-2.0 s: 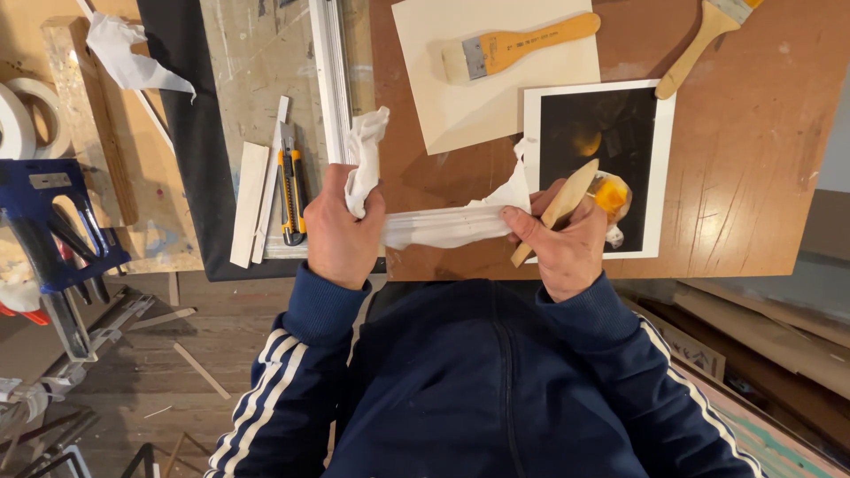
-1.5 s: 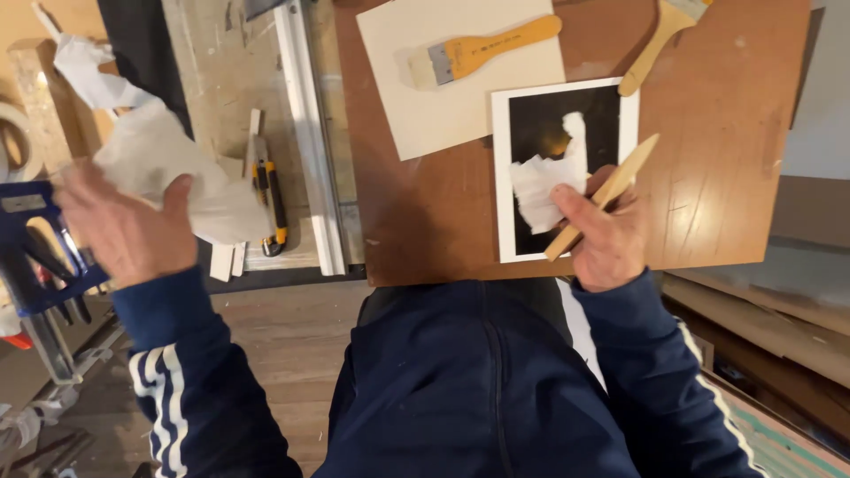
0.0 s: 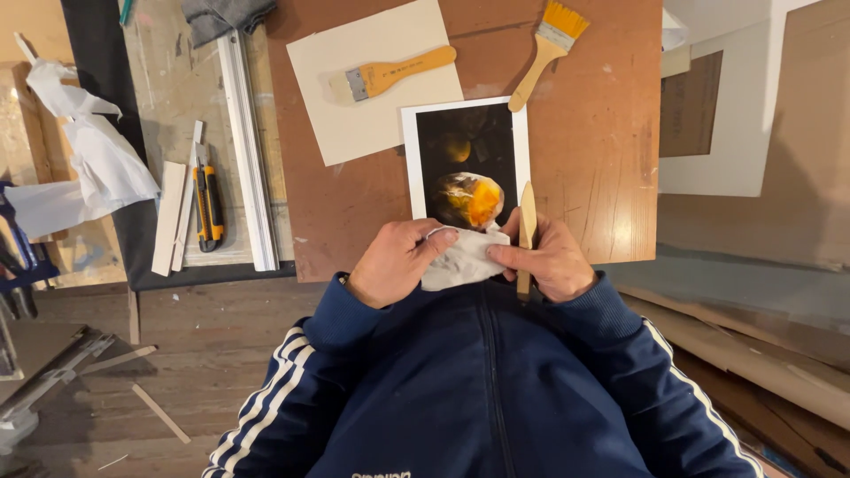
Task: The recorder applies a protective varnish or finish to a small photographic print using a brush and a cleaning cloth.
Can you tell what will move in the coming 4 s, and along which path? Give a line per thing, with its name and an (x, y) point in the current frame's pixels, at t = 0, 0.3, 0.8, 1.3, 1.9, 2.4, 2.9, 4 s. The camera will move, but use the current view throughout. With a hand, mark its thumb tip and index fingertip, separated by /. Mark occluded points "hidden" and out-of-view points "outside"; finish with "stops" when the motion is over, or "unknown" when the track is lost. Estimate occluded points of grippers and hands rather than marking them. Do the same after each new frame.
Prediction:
small white tissue piece: (464, 258) (442, 231) (285, 158) (295, 186) (439, 231) (457, 225) (465, 214) (497, 228)
flat pointed wooden tool: (526, 236) (551, 215) (609, 226) (607, 244) (487, 255) (498, 266) (501, 265) (525, 275)
left hand: (451, 233)/(446, 242) (422, 214)/(424, 218) (249, 157)/(266, 147) (262, 174)/(277, 166) (430, 214)/(439, 217) (459, 237)/(461, 220) (476, 223)/(479, 206) (476, 239)/(486, 221)
right hand: (493, 250)/(502, 244) (535, 212)/(528, 211) (644, 202)/(587, 193) (593, 223)/(591, 224) (489, 254)/(492, 242) (490, 245)/(511, 179) (497, 224)/(502, 214) (508, 238)/(508, 231)

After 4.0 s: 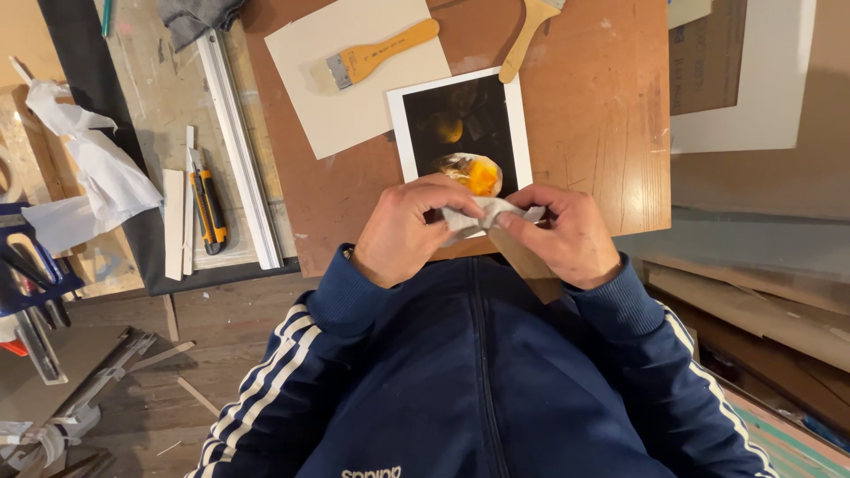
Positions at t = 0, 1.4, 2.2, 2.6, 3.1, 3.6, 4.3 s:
small white tissue piece: (489, 214) (481, 212) (507, 180) (518, 176) (504, 222) (500, 256) (450, 283)
flat pointed wooden tool: (523, 259) hidden (514, 237) (512, 264) (529, 257) hidden hidden
left hand: (466, 227)/(474, 208) (468, 212)/(467, 189) (492, 208)/(502, 176) (504, 236)/(525, 192) (500, 217)/(484, 197) (483, 253)/(473, 254) (440, 273)/(431, 273)
right hand: (503, 222)/(504, 215) (494, 226)/(502, 210) (515, 194)/(517, 184) (538, 186)/(530, 184) (515, 204)/(509, 201) (496, 267)/(500, 248) (453, 289)/(462, 279)

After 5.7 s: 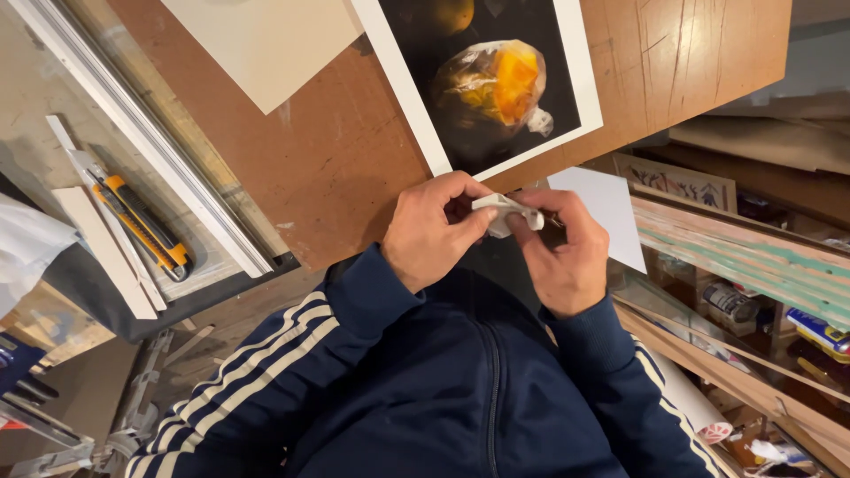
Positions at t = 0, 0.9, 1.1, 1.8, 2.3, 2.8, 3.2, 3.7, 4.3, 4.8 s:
small white tissue piece: (503, 211) (511, 210) (512, 216) (508, 212) (500, 207) (503, 219) (506, 204) (505, 196) (544, 164) (541, 161)
flat pointed wooden tool: hidden hidden (520, 261) (534, 245) (525, 242) hidden hidden hidden hidden hidden
left hand: (494, 210)/(493, 200) (505, 214)/(500, 200) (507, 224)/(505, 200) (506, 218)/(499, 214) (500, 211)/(495, 215) (507, 219)/(492, 209) (500, 200)/(491, 198) (495, 192)/(488, 197) (418, 187)/(415, 160) (427, 187)/(421, 162)
right hand: (514, 217)/(528, 203) (513, 238)/(519, 217) (530, 232)/(525, 220) (503, 238)/(522, 209) (502, 239)/(528, 200) (514, 230)/(515, 201) (512, 227)/(523, 194) (507, 224)/(515, 194) (546, 187)/(551, 164) (544, 184)/(548, 159)

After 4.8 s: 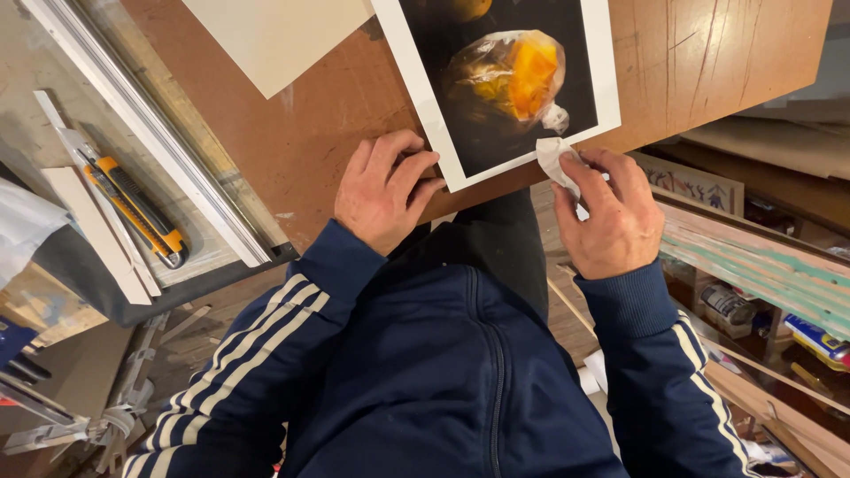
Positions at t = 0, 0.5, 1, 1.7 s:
small white tissue piece: (556, 161) (546, 164) (546, 165) (568, 177)
right hand: (558, 184)/(564, 159) (554, 188)/(558, 163) (557, 186)/(559, 162) (570, 200)/(576, 176)

